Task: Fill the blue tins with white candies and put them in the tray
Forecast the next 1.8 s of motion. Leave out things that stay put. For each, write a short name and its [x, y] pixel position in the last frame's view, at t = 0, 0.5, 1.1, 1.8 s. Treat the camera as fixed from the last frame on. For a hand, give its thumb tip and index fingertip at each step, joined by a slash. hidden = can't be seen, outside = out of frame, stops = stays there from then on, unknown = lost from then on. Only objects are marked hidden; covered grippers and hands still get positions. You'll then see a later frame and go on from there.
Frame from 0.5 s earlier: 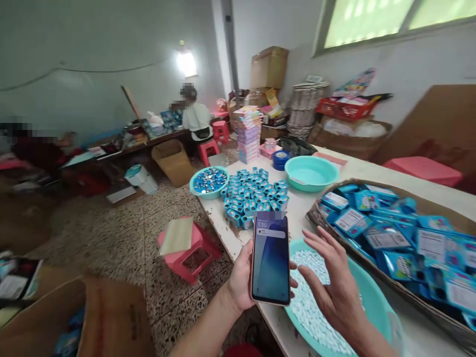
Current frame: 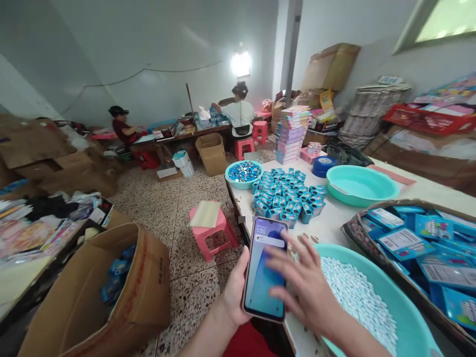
smartphone in pink case: [267, 268] [246, 265] [251, 265] [265, 285]
left hand: [248, 244]/[285, 256] [226, 249]/[262, 256] [231, 250]/[265, 252] [243, 263]/[279, 269]
right hand: [273, 280]/[272, 256] [272, 277]/[269, 261] [274, 306]/[272, 294] [282, 284]/[297, 269]

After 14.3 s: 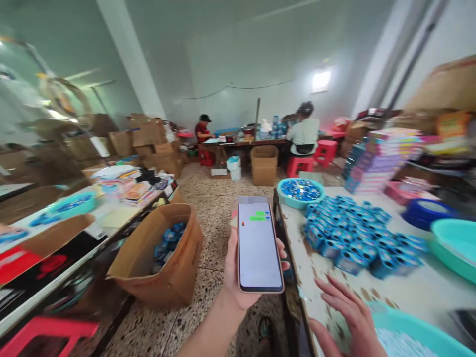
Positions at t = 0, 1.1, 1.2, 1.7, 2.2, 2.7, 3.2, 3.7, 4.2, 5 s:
smartphone in pink case: [258, 244] [362, 240] [363, 237] [372, 234] [402, 249] outside hidden hidden hidden hidden
left hand: [236, 228]/[275, 230] [337, 216]/[395, 245] [338, 212]/[394, 238] [351, 212]/[405, 241] [376, 224]/[444, 265] unknown
right hand: [313, 323]/[319, 299] [346, 279]/[350, 276] [359, 279]/[363, 277] [376, 267]/[360, 268] [394, 286]/[377, 288] unknown

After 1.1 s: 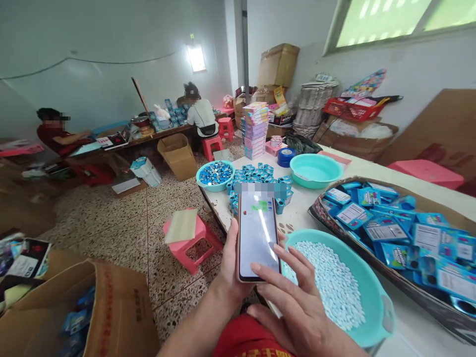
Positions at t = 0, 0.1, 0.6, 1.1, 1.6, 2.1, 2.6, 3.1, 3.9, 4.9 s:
smartphone in pink case: [257, 235] [257, 231] [262, 221] [281, 225] [416, 314] outside outside outside outside outside
left hand: [234, 219]/[276, 225] [234, 214]/[274, 219] [244, 206]/[280, 216] [262, 208]/[302, 225] [372, 272]/[469, 337] outside outside [440, 330]/outside [437, 317]/outside [413, 322]/outside
right hand: [255, 302]/[257, 294] [264, 289]/[266, 286] [271, 264]/[263, 269] [286, 268]/[278, 274] outside unknown

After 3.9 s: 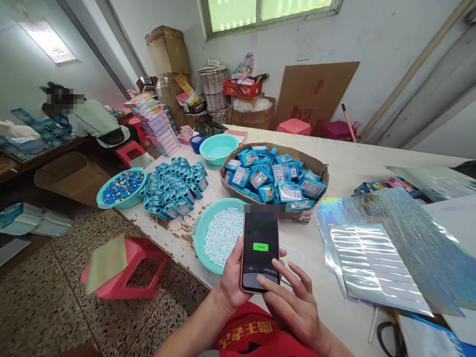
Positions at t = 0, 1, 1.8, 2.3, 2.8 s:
smartphone in pink case: [260, 249] [253, 258] [267, 276] [269, 279] [275, 277]
left hand: [242, 234]/[277, 244] [235, 245]/[268, 252] [250, 257]/[279, 262] [253, 260]/[278, 262] [253, 252]/[296, 268]
right hand: [270, 294]/[266, 302] [266, 307]/[269, 298] [276, 274]/[283, 261] [265, 279]/[273, 262] [305, 256]/[279, 245]

